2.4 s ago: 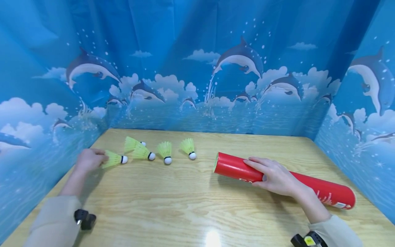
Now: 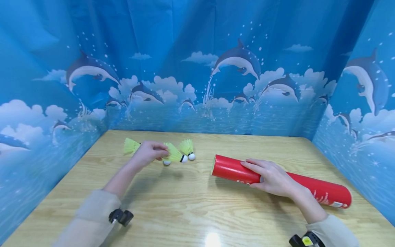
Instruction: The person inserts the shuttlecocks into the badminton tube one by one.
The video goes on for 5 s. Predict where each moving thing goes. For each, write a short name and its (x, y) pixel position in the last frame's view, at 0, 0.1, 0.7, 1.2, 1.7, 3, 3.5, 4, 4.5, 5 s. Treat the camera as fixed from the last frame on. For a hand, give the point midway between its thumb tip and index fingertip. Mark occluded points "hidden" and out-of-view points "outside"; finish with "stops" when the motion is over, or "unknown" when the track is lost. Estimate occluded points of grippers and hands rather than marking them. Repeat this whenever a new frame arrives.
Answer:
yellow shuttlecock: (175, 155) (178, 156) (192, 160) (202, 158) (209, 159) (211, 162) (212, 163) hidden hidden hidden
left hand: (168, 152) (171, 152) (185, 155) (196, 155) (203, 158) (209, 161) (213, 163) (214, 165) (215, 165) (211, 161)

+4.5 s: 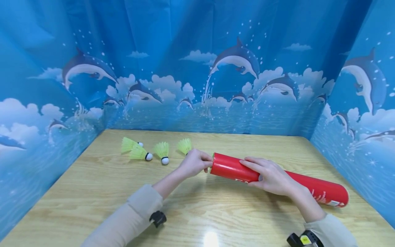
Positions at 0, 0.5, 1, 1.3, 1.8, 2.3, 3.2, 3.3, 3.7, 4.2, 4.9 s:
yellow shuttlecock: (140, 154) (140, 154) (140, 154) (140, 154) (140, 154) (140, 154) (141, 155) (142, 154) (145, 154) (156, 152) (178, 154)
left hand: (213, 165) (209, 161) (191, 153) (173, 147) (144, 140) (132, 141) (133, 152) (134, 152) (138, 151) (149, 149) (172, 151)

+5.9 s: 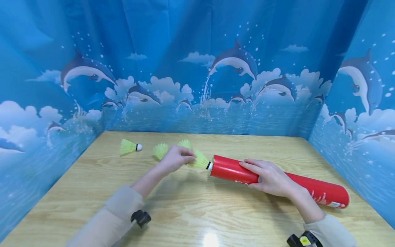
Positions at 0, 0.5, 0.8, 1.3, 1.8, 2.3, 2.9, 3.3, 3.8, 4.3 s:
yellow shuttlecock: (201, 161) (205, 161) (205, 161) (205, 161) (207, 163) (207, 163) (210, 164) hidden hidden hidden
left hand: (195, 159) (200, 157) (201, 155) (202, 155) (204, 157) (205, 157) (210, 158) (212, 159) (212, 158) (198, 156)

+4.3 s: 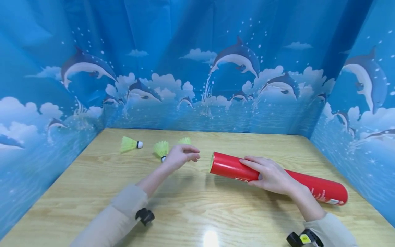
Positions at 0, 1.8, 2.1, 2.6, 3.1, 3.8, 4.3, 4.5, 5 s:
yellow shuttlecock: (162, 150) (165, 154) (166, 155) (165, 153) (179, 153) (199, 160) (207, 162) stops
left hand: (199, 154) (157, 148) (159, 151) (160, 151) (174, 152) (194, 158) (202, 160) (203, 159) (206, 155)

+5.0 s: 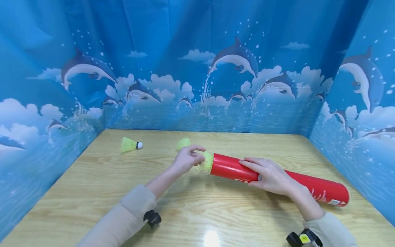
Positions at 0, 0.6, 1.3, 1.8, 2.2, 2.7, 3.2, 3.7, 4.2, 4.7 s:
left hand: (205, 155) (205, 157) (208, 159) (210, 159) (213, 160) (212, 160) (206, 156) (186, 143) (178, 140) (180, 145)

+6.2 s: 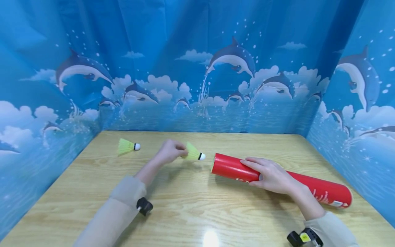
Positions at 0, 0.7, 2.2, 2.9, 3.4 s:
yellow shuttlecock: (193, 153) (203, 158) (206, 162) (208, 162) (210, 164)
left hand: (187, 154) (195, 158) (204, 155) (206, 156) (206, 158)

